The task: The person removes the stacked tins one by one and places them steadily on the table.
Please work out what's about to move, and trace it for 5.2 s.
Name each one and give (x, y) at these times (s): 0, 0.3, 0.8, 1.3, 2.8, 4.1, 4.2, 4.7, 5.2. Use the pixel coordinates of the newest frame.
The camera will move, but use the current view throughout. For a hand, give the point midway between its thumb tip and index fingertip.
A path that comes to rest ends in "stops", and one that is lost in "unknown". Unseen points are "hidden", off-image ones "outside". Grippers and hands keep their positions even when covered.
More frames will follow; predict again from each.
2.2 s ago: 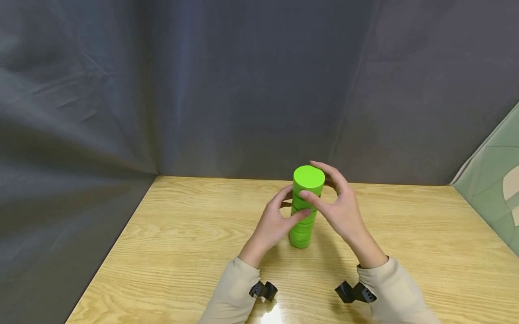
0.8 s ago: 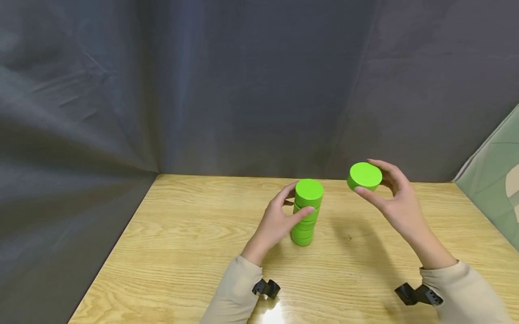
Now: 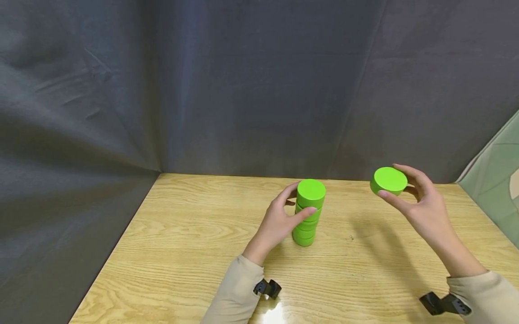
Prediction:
round green tin: (389, 182) (392, 185) (399, 190) (405, 197) (416, 205) (423, 214) stops
right hand: (391, 179) (394, 182) (402, 187) (409, 193) (422, 202) (429, 210) (429, 210) (433, 206) (445, 205)

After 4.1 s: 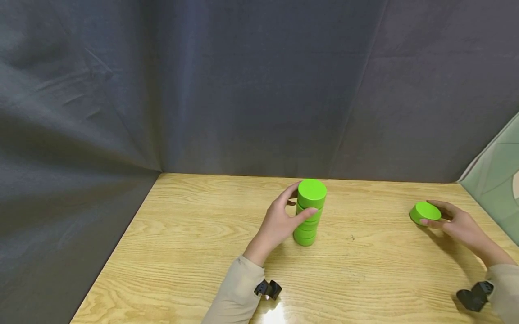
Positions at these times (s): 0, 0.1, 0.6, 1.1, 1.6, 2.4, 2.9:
right hand: (430, 210) (430, 210) (435, 206) (447, 205) (444, 210) (433, 211) (428, 213)

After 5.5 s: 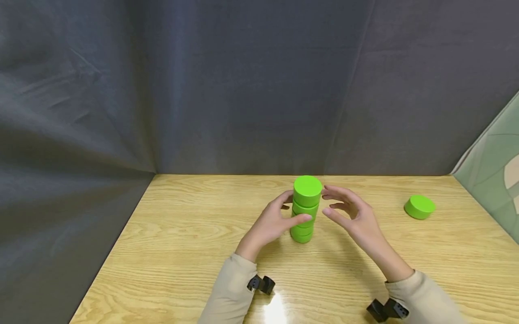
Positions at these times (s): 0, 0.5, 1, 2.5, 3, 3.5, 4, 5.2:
round green tin: (307, 190) (307, 190) (307, 190) (328, 187) (348, 192) (365, 195) (380, 198) (401, 208)
right hand: (331, 198) (321, 191) (315, 188) (334, 187) (355, 190) (371, 194) (386, 198) (409, 206)

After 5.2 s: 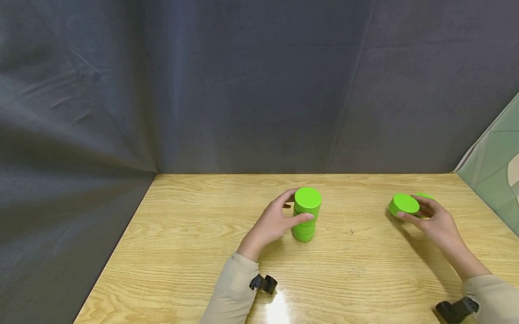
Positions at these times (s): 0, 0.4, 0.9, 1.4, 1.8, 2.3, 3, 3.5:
right hand: (411, 205) (409, 209) (407, 210) (407, 209) (409, 209) (414, 206) (405, 203) (396, 207)

